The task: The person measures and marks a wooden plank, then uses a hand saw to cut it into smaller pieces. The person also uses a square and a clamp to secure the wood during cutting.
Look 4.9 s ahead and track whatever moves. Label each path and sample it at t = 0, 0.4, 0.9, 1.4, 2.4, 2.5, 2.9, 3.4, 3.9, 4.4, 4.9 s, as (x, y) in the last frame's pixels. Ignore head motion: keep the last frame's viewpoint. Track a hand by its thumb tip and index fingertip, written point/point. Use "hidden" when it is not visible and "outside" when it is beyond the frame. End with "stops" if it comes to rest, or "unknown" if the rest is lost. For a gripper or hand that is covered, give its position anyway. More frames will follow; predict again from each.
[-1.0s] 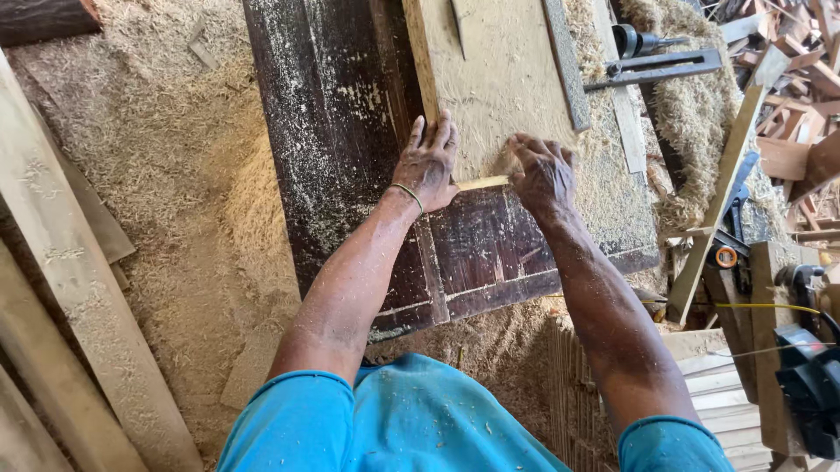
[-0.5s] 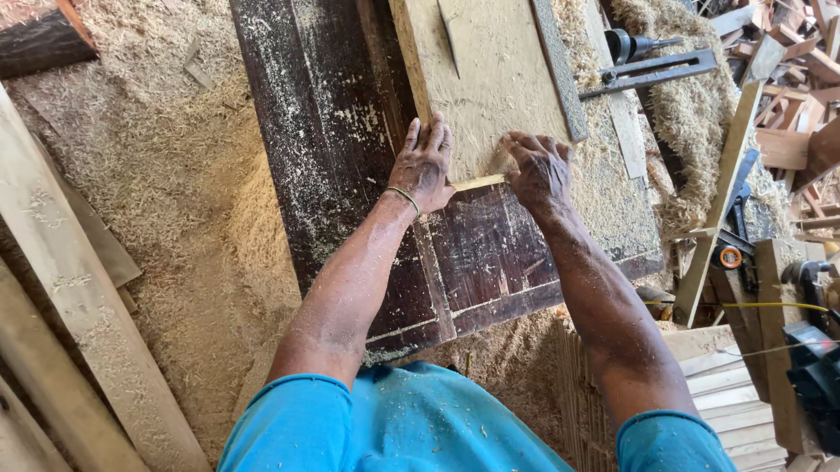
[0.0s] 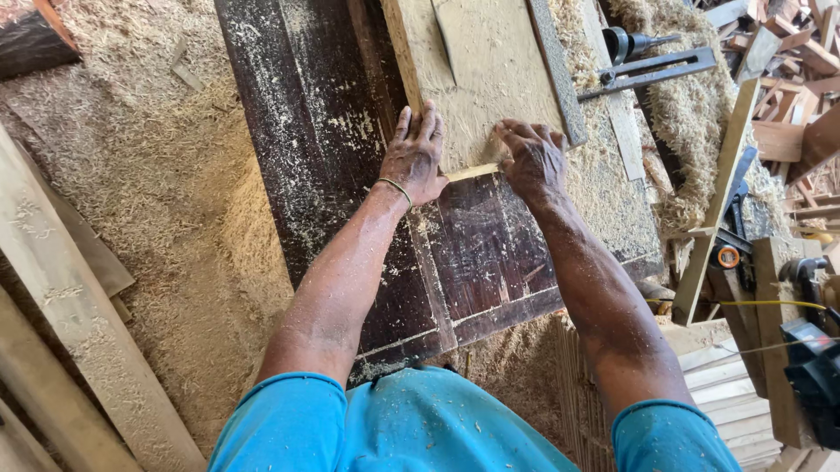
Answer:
thick wooden block: (493, 68) (492, 64) (490, 56) (490, 45) outside outside outside outside outside outside outside
narrow wooden strip: (420, 55) (418, 50) (418, 41) (419, 33) outside outside outside outside outside outside outside
left hand: (445, 185)/(436, 110) (443, 176)/(433, 100) (438, 161)/(428, 84) (435, 148)/(426, 71) (421, 116)/(415, 50) (422, 116)/(416, 48) (350, 91)/(334, 18) (344, 27)/outside (338, 59)/outside outside (684, 159)/(698, 149)
right hand: (503, 165)/(500, 126) (499, 157)/(497, 118) (496, 143)/(494, 103) (494, 133)/(491, 90) (454, 1)/outside outside outside outside outside (506, 53)/outside (566, 216)/(639, 182)

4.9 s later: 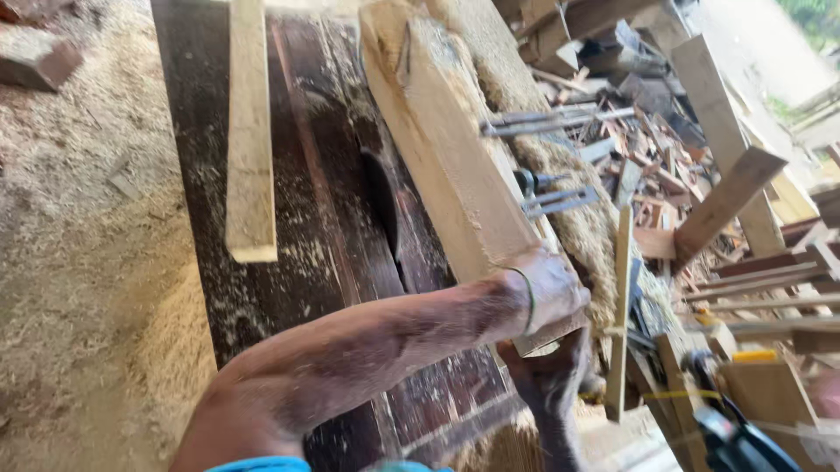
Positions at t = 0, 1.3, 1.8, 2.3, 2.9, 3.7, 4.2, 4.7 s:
thick wooden block: (453, 170) (471, 257) (491, 363) stops
narrow wooden strip: (249, 125) (268, 242) (349, 421) outside outside outside outside hidden
left hand: (583, 288)/(592, 280) (309, 382)/(291, 363) outside outside outside outside (553, 411)/(523, 386) outside
right hand: (498, 341)/(552, 310) (483, 400)/(531, 381) outside outside outside outside outside (486, 434)/(482, 426)

